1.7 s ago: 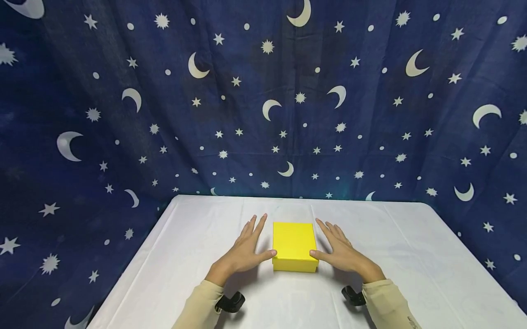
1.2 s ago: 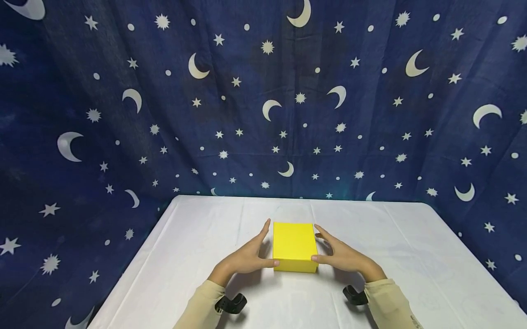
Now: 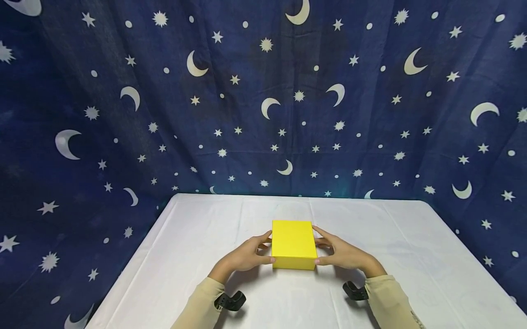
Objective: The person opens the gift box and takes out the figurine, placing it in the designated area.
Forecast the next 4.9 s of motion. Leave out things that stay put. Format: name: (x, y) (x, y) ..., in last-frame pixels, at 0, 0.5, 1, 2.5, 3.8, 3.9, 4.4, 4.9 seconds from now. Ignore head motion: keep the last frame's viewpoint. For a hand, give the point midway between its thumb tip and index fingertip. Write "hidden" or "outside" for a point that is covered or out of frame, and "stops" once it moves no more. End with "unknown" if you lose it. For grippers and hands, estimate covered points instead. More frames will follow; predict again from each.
yellow square box lid: (294, 239) (294, 239) (294, 239) (293, 238) (294, 235) (294, 235) (294, 232) (294, 229)
right hand: (315, 243) (314, 243) (314, 243) (315, 241) (315, 238) (316, 238) (316, 235) (315, 229)

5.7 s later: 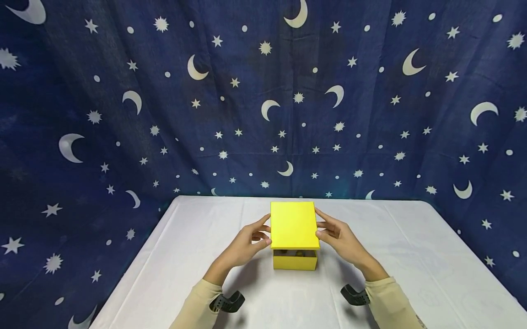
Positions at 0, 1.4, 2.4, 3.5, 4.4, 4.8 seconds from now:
yellow square box lid: (295, 226) (292, 220) (293, 216) (287, 221) (283, 222) (282, 222)
left hand: (273, 228) (272, 225) (270, 220) (265, 220) (262, 221) (261, 220)
right hand: (317, 221) (315, 219) (323, 213) (313, 221) (307, 226) (306, 226)

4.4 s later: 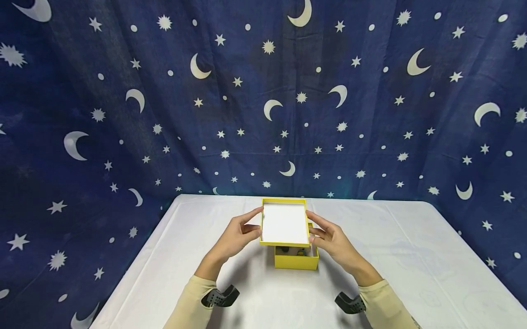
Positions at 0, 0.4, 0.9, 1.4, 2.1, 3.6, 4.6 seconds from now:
yellow square box lid: (285, 222) (283, 222) (272, 224) (258, 230) (240, 241) (216, 253) (217, 256)
left hand: (264, 221) (262, 220) (250, 219) (237, 225) (219, 237) (200, 247) (200, 251)
right hand: (309, 226) (307, 227) (295, 227) (280, 232) (263, 243) (235, 256) (235, 257)

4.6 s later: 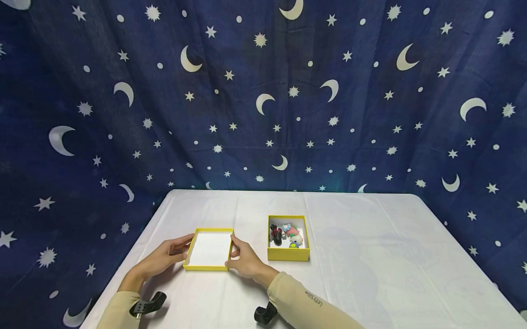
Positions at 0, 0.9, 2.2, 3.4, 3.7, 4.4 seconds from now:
left hand: (193, 246) (191, 240) (204, 219) (248, 207) (259, 210) (269, 218)
right hand: (228, 251) (227, 246) (240, 236) (282, 210) (290, 208) (297, 211)

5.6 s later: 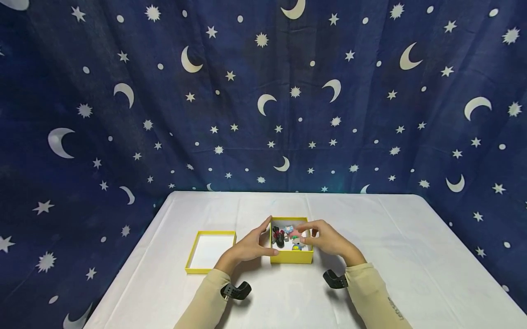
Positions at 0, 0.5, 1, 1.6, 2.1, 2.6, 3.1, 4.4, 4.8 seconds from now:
yellow and blue Minion figurine: (297, 247) (297, 247) (297, 247) (298, 246) (298, 246) (298, 245) (296, 240) (302, 221) (305, 219)
right hand: (300, 236) (297, 244) (297, 247) (299, 250) (298, 250) (299, 249) (298, 239) (303, 222) (303, 220)

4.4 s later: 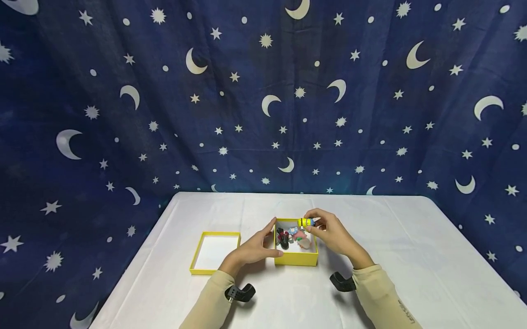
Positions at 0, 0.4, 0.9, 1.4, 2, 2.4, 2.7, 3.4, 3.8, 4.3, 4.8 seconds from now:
yellow and blue Minion figurine: (306, 222) (310, 221) (314, 221) (320, 218) (328, 215) (328, 216) (328, 217) (332, 219) (336, 225) (337, 232) (331, 233)
right hand: (307, 224) (308, 221) (312, 222) (320, 219) (327, 214) (328, 216) (329, 217) (334, 219) (337, 224) (338, 232) (334, 234)

